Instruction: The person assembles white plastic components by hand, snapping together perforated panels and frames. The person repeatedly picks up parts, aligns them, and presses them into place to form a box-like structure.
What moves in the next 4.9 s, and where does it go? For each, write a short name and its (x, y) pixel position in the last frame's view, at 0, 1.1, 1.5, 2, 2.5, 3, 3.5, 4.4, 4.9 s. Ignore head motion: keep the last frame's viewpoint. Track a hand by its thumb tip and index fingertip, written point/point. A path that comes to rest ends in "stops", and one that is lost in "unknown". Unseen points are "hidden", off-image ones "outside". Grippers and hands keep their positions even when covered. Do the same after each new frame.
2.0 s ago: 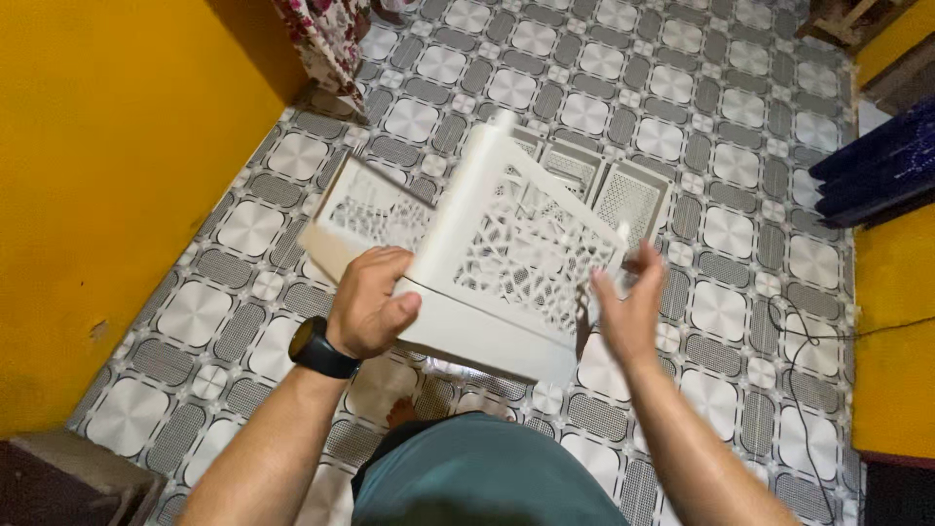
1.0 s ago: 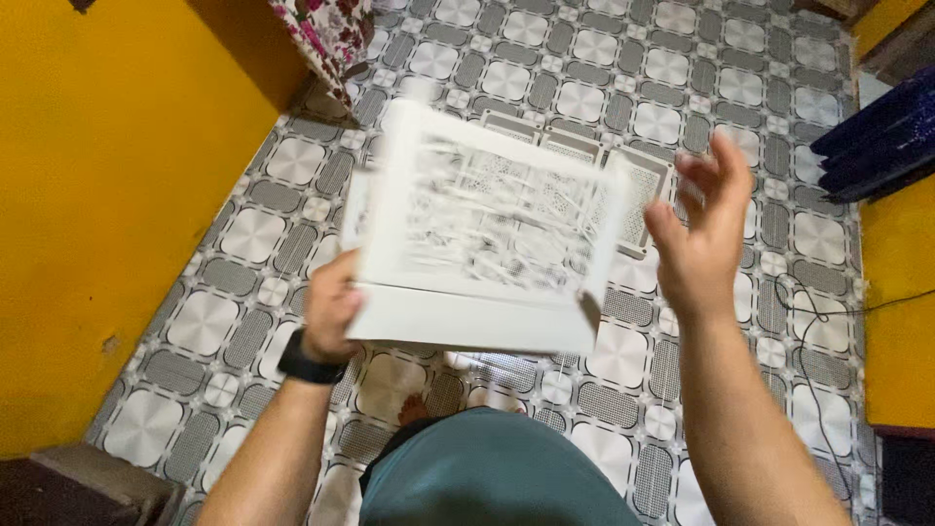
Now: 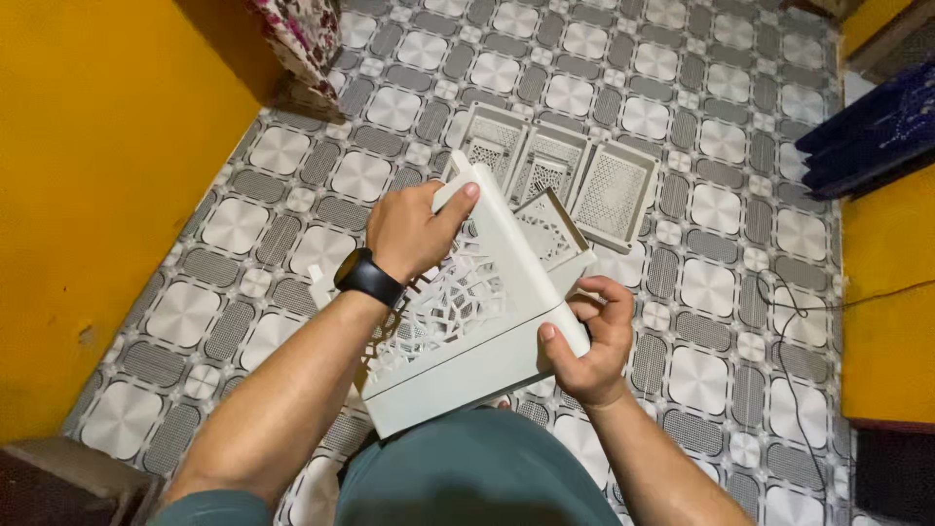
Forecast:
white rack base with lattice side panels: (460, 300) (483, 303) (466, 255) (462, 202) (516, 166) (512, 171) (437, 162) (386, 188) (389, 180)
white perforated tray: (612, 194) (612, 194) (612, 194) (612, 194) (612, 194) (612, 194) (612, 194) (609, 178) (636, 128)
left hand: (479, 193)/(453, 212) (428, 338)/(449, 343) (442, 314)/(442, 309) (459, 277)/(426, 248) (503, 214)/(475, 189) (496, 198)/(480, 209) (452, 207)/(448, 214) (396, 236)/(383, 238) (378, 226)/(367, 227)
right hand: (550, 332)/(585, 288) (634, 344)/(667, 311) (668, 292)/(679, 262) (673, 218)/(644, 233) (591, 216)/(579, 207) (595, 209)/(584, 198) (598, 189)/(593, 212) (633, 226)/(624, 237) (672, 219)/(660, 229)

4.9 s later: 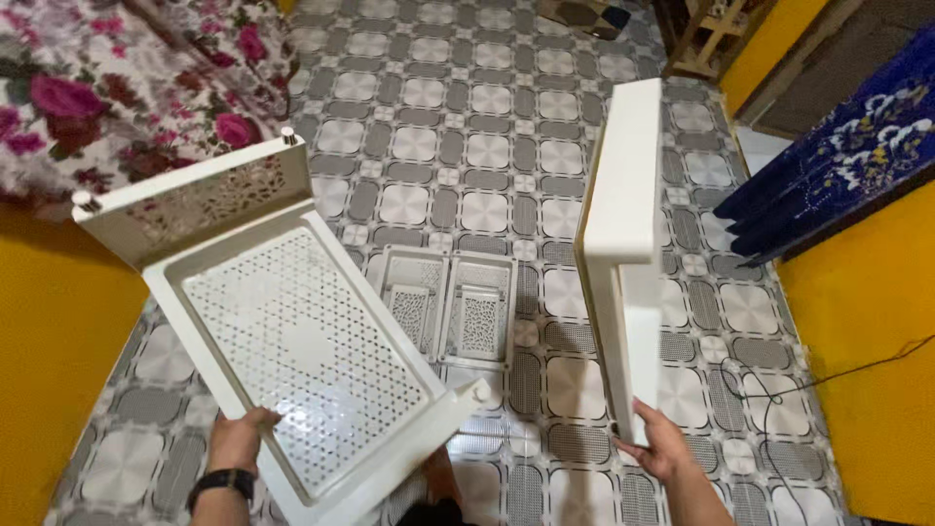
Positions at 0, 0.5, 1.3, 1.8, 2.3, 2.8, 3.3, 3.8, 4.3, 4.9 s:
white rack base with lattice side panels: (299, 348) (247, 358) (323, 312) (353, 328) (349, 338) (385, 445) (414, 463) (374, 374) (406, 344) (422, 384)
white perforated tray: (621, 256) (837, 231) (839, 211) (571, 239) (527, 239) (479, 267) (478, 279) (502, 277) (549, 270) (522, 273)
left hand: (273, 413)/(266, 408) (257, 405)/(257, 407) (289, 365)/(292, 359) (312, 373)/(317, 367) (337, 362)/(346, 361) (349, 349)/(372, 352) (378, 345)/(388, 328) (369, 353)/(366, 357) (382, 362)/(391, 354) (386, 353)/(402, 345)
right hand: (637, 401)/(626, 402) (667, 383)/(648, 359) (805, 348)/(856, 338) (671, 353)/(663, 343) (662, 337)/(652, 329) (583, 342)/(569, 337) (569, 348)/(555, 345) (587, 350)/(577, 345) (622, 355)/(615, 355) (599, 347)/(578, 321)

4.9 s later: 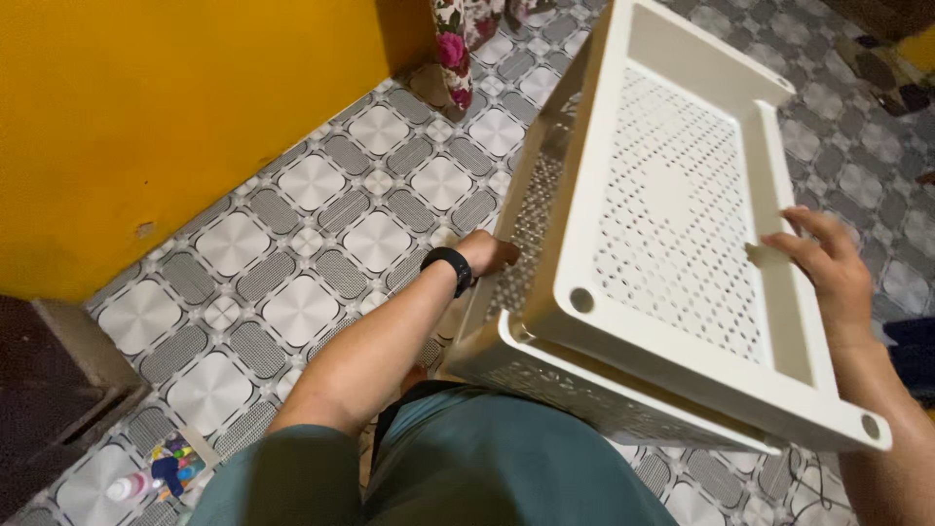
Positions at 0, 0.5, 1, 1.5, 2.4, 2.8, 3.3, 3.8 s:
white rack base with lattice side panels: (519, 300) (562, 361) (542, 366) (579, 349) (571, 314) (579, 315) (559, 277) (523, 275)
white perforated tray: (675, 219) (643, 217) (607, 195) (661, 207) (660, 207) (668, 209) (705, 194) (662, 222)
left hand: (499, 261)/(512, 261) (484, 266)/(497, 255) (489, 227)/(502, 246) (503, 259)/(503, 276) (504, 271)/(496, 272) (505, 271)/(496, 274) (505, 221)/(501, 229) (487, 208)/(475, 200)
right hand: (775, 263)/(767, 238) (743, 243)/(729, 229) (718, 272)/(719, 237) (831, 315)/(768, 271) (685, 286)/(711, 237) (703, 300)/(731, 245) (715, 325)/(743, 269) (657, 364)/(673, 315)

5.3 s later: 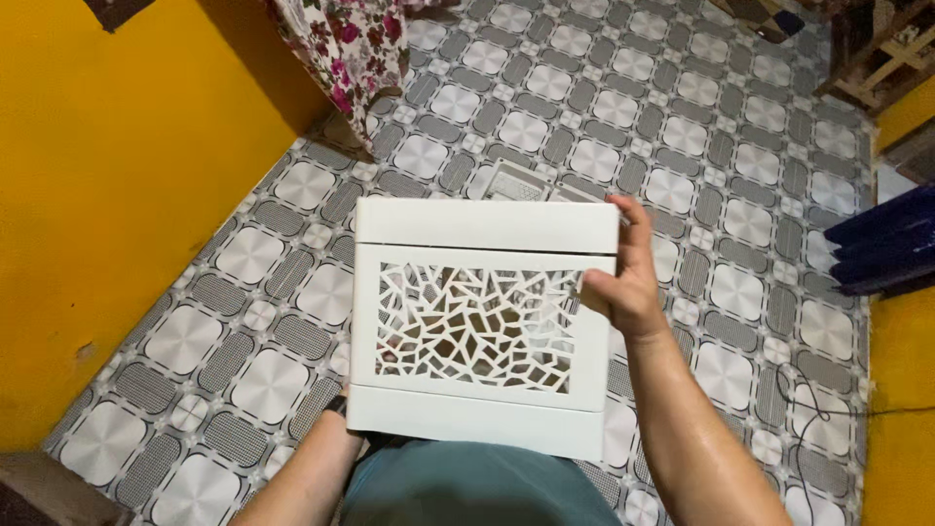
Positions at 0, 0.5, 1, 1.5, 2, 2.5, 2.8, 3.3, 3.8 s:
white rack base with lattice side panels: (476, 343) (485, 347) (492, 341) (510, 349) (499, 350) (477, 326) (482, 314) (550, 263) (545, 250)
white perforated tray: (488, 224) (502, 236) (508, 229) (540, 235) (521, 243) (469, 207) (422, 221) (449, 189) (413, 232)
left hand: (402, 333)/(417, 337) (332, 274)/(331, 258) (520, 484)/(544, 450) (473, 283)/(477, 230) (465, 219)/(446, 219) (406, 244)/(376, 231) (348, 280)/(316, 265) (310, 281)/(357, 292) (475, 153)/(433, 66)
right hand: (593, 275)/(618, 199) (589, 285)/(618, 221) (595, 276)/(623, 212) (600, 277)/(629, 214) (599, 286)/(615, 225) (577, 340)/(584, 273) (611, 294)/(622, 278) (558, 323)/(568, 287) (551, 345)/(581, 275)

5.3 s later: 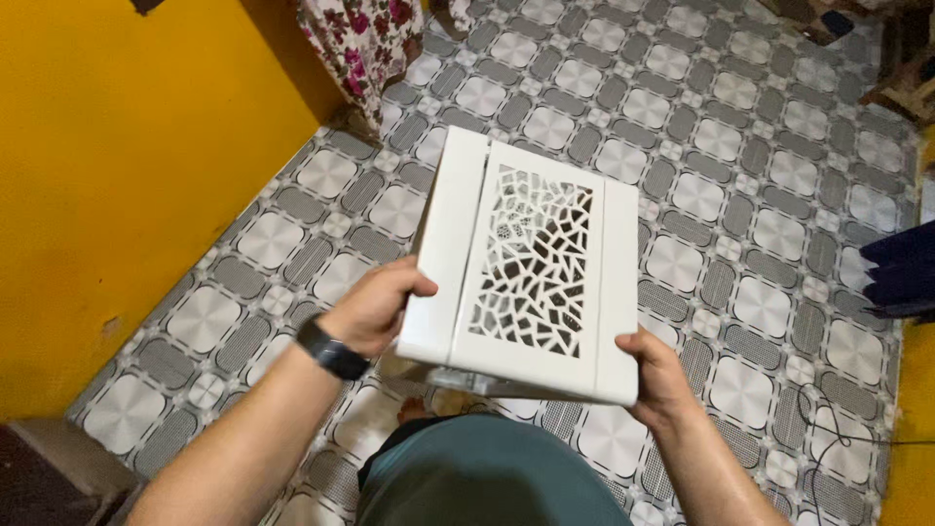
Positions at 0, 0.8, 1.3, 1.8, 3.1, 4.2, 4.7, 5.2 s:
white rack base with lattice side panels: (548, 275) (541, 316) (548, 336) (563, 361) (592, 346) (458, 290) (449, 329) (473, 336)
white perforated tray: (443, 245) (430, 279) (425, 292) (440, 312) (490, 269) (550, 245) (571, 295) (597, 290)
left hand: (438, 278)/(459, 264) (443, 344)/(439, 309) (439, 220)/(429, 178) (490, 190)/(492, 176) (552, 264)/(506, 148) (416, 255)/(411, 247) (383, 256)/(390, 240) (407, 275)/(397, 272)
right hand: (625, 328)/(599, 316) (666, 242)/(684, 197) (653, 265)/(636, 233) (687, 308)/(669, 272) (754, 316)/(729, 276) (615, 347)/(635, 330) (579, 243)/(561, 218) (687, 222)/(600, 175)

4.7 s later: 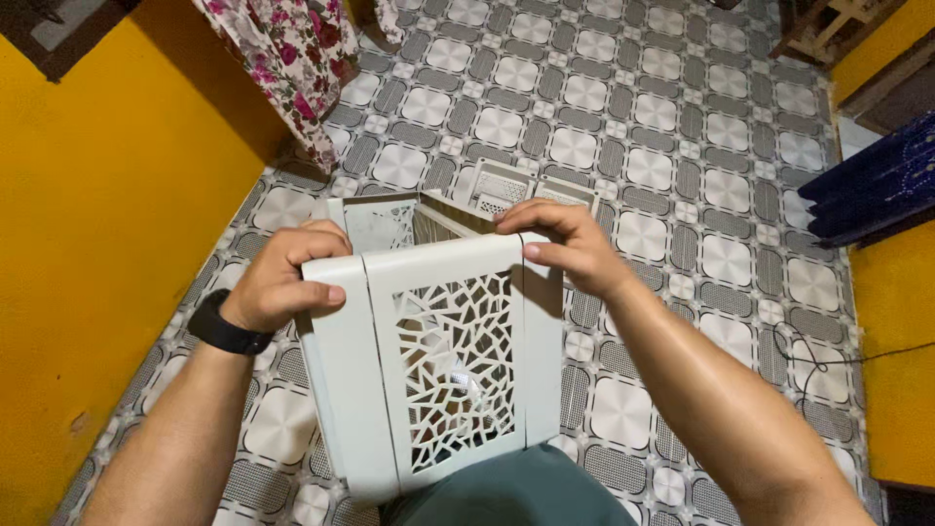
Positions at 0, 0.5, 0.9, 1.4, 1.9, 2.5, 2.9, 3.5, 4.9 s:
white rack base with lattice side panels: (416, 358) (441, 361) (455, 362) (408, 348) (391, 309) (422, 374) (446, 410) (461, 431) (433, 432)
white perforated tray: (529, 300) (552, 291) (570, 298) (518, 300) (435, 191) (446, 260) (505, 279) (486, 309) (466, 249)
left hand: (334, 299)/(340, 280) (361, 314)/(352, 312) (367, 331)/(358, 320) (321, 318)/(320, 308) (229, 333)/(258, 332) (279, 305)/(267, 278) (621, 208)/(587, 227) (578, 239)/(543, 270) (453, 231)/(426, 237)
right hand: (527, 247)/(506, 225) (617, 214)/(532, 179) (690, 156)/(592, 169) (630, 155)/(557, 164) (518, 350)/(504, 332) (511, 401)/(503, 374) (513, 420)/(502, 384) (537, 502)/(534, 447) (523, 485)/(545, 423)

